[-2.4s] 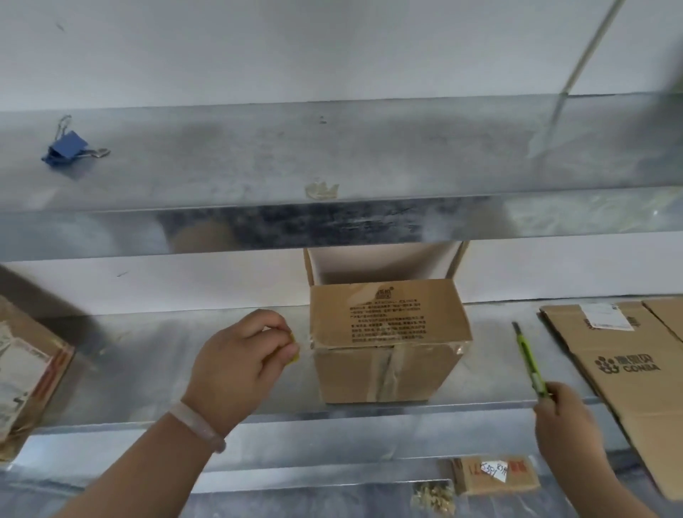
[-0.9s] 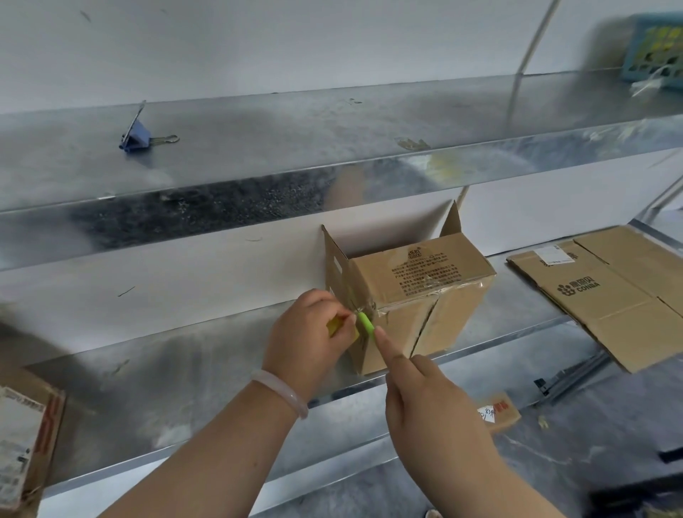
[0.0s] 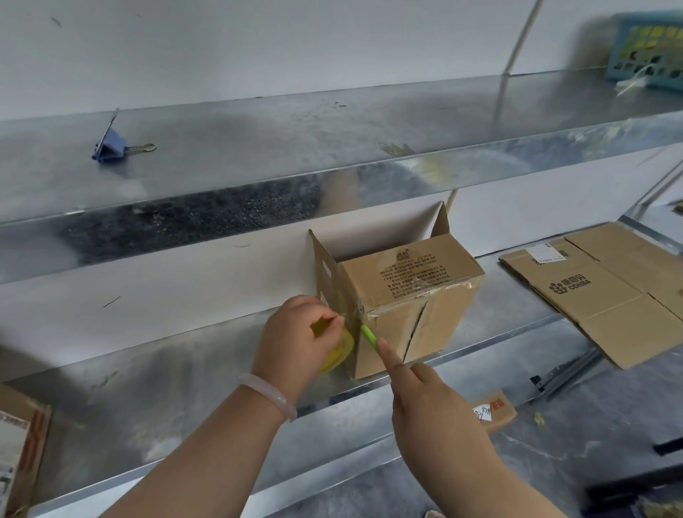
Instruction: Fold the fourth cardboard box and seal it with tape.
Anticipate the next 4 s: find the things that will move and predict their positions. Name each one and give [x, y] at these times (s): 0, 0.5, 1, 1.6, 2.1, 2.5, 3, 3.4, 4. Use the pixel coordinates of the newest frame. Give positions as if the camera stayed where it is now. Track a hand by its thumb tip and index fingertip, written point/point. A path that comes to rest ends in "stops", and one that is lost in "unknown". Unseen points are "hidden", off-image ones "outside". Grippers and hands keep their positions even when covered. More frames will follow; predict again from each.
cardboard box with lunchbox print: [398, 296] [398, 296] [398, 296] [415, 284] stops
yellow tape roll: [333, 344] [293, 334] [276, 360] [292, 358] stops
green utility knife: [369, 336] [459, 332] [493, 304] [537, 292] stops
left hand: [336, 320]/[335, 323] [300, 333]/[297, 332] [304, 373]/[309, 362] [397, 288]/[369, 268] [363, 295]/[326, 272] [365, 301]/[340, 270] [424, 283]/[414, 275] [399, 293]/[397, 282] [418, 283]/[359, 265]
right hand: [398, 381]/[394, 321] [479, 368]/[463, 332] [515, 317]/[499, 308] [441, 276]/[425, 254] [469, 258]/[469, 224] [469, 277]/[453, 248] [433, 287]/[422, 276] [444, 277]/[426, 271] [436, 281]/[458, 238]

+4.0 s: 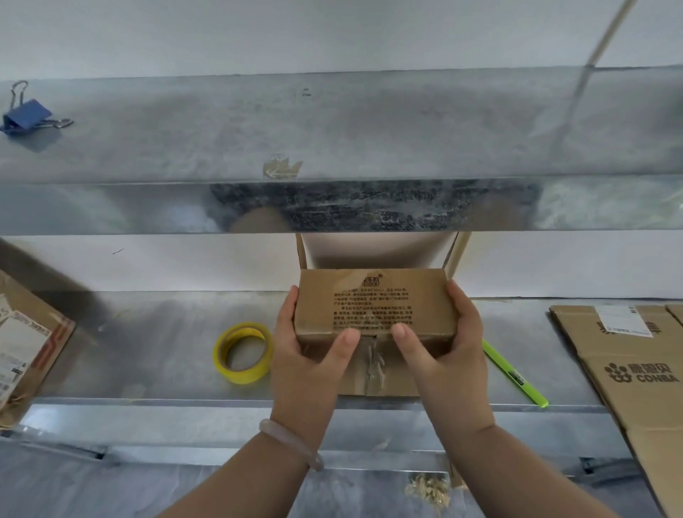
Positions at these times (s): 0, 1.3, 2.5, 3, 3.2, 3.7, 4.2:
cardboard box with lunchbox print: [375, 320] [372, 333] [379, 396] [375, 378] [373, 366] [376, 363] [372, 372]
left hand: [362, 325]/[303, 285] [294, 332]/[297, 303] [300, 417]/[302, 363] [299, 382]/[293, 347] [294, 372]/[291, 341] [309, 376]/[297, 334] [317, 351]/[311, 340]
right hand: [395, 327]/[446, 282] [458, 322]/[453, 290] [492, 337]/[454, 325] [458, 323]/[441, 325] [445, 330]/[466, 318] [440, 357]/[432, 333] [422, 344]/[432, 346]

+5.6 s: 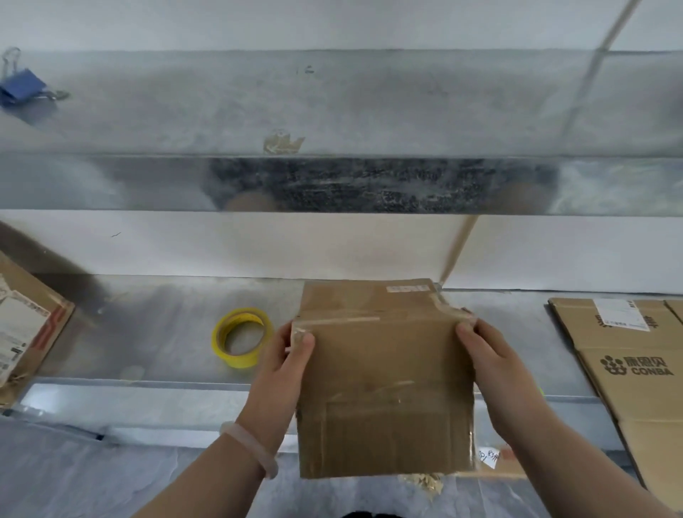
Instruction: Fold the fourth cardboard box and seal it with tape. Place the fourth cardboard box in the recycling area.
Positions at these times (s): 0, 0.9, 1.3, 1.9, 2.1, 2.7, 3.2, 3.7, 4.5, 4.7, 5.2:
cardboard box with lunchbox print: [384, 376] [376, 347] [368, 356] [375, 345] [383, 348] [240, 402] outside outside outside outside outside
left hand: [310, 331]/[314, 320] [281, 369]/[283, 294] [288, 385]/[306, 363] [328, 362]/[330, 292] [279, 315]/[280, 289] [93, 420]/[68, 399] outside outside outside outside [164, 384]/[175, 311]
right hand: [461, 319]/[448, 318] [488, 364]/[492, 311] [462, 389]/[440, 379] [424, 345]/[426, 304] [472, 317]/[470, 317] [348, 298]/[341, 271] [133, 270]/[112, 247] [108, 275]/[110, 234] [136, 357]/[137, 345] [113, 340]/[121, 339] [227, 381]/[265, 321]

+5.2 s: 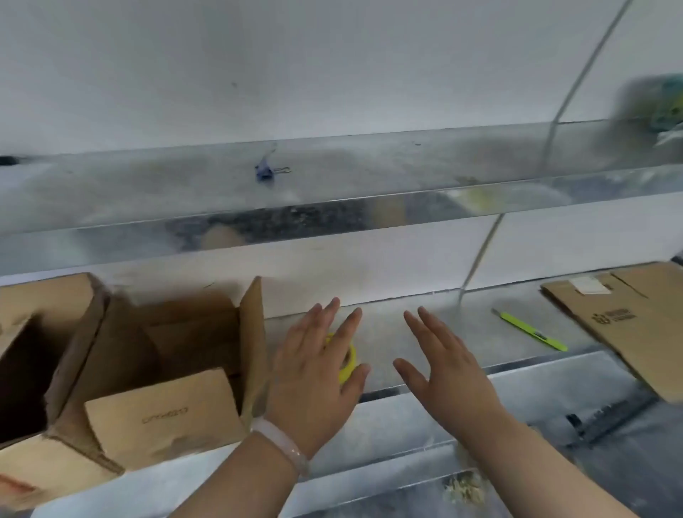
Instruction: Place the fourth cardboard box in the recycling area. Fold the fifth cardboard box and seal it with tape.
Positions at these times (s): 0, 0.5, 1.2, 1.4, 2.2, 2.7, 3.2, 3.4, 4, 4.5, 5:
CONBA cardboard box: [632, 320] [632, 320] outside [654, 332] outside outside outside outside outside outside outside
left hand: [368, 361]/[357, 309] [679, 371]/[627, 313] [641, 334]/[641, 332] [592, 344]/[555, 342] [625, 323]/[621, 313] [649, 287]/[635, 270] outside/[661, 243] outside/[629, 232] [661, 263]/[651, 254] outside outside
right hand: [394, 360]/[405, 312] outside outside outside outside outside outside outside outside outside outside

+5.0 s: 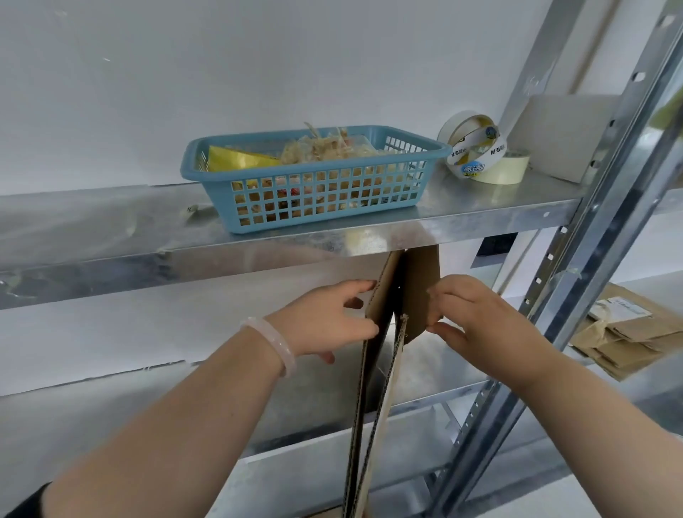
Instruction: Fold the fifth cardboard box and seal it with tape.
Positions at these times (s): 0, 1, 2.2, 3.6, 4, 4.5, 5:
CONBA cardboard box: [386, 352] [350, 363] [357, 359] [379, 376] [349, 385] [351, 387] [360, 372]
left hand: [376, 322]/[377, 277] [218, 304]/[249, 302] [270, 326]/[272, 288] [321, 262]/[315, 251] [337, 327]/[333, 291] [327, 349]/[309, 325] [270, 329]/[307, 333]
right hand: [434, 331]/[435, 327] [448, 356]/[438, 287] [430, 373]/[441, 352] [457, 391]/[476, 369] [416, 385]/[434, 372] [419, 390]/[432, 385] [424, 333]/[420, 325]

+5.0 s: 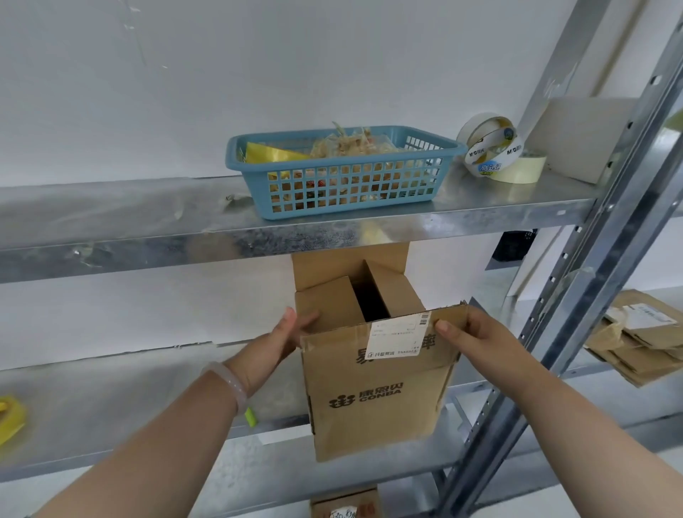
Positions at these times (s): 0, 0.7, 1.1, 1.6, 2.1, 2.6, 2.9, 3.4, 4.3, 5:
CONBA cardboard box: [374, 352] [362, 340] [361, 334] [361, 337] [362, 339] [356, 348] [333, 346] [226, 360] [75, 372] [62, 403]
left hand: [294, 306]/[326, 316] [331, 347]/[321, 333] [332, 357]/[324, 338] [328, 360]/[295, 310] [327, 353]/[291, 303] [320, 355]/[302, 318] [284, 344]/[273, 312] [163, 362]/[144, 329] [18, 358]/[18, 331] [12, 409]/[3, 371]
right hand: [435, 320]/[431, 313] [405, 319]/[400, 313] [393, 345]/[400, 340] [395, 336]/[429, 262] [406, 329]/[399, 307] [398, 344]/[397, 314] [380, 336]/[377, 305] [280, 348]/[274, 308] [127, 360]/[140, 326] [117, 398]/[127, 359]

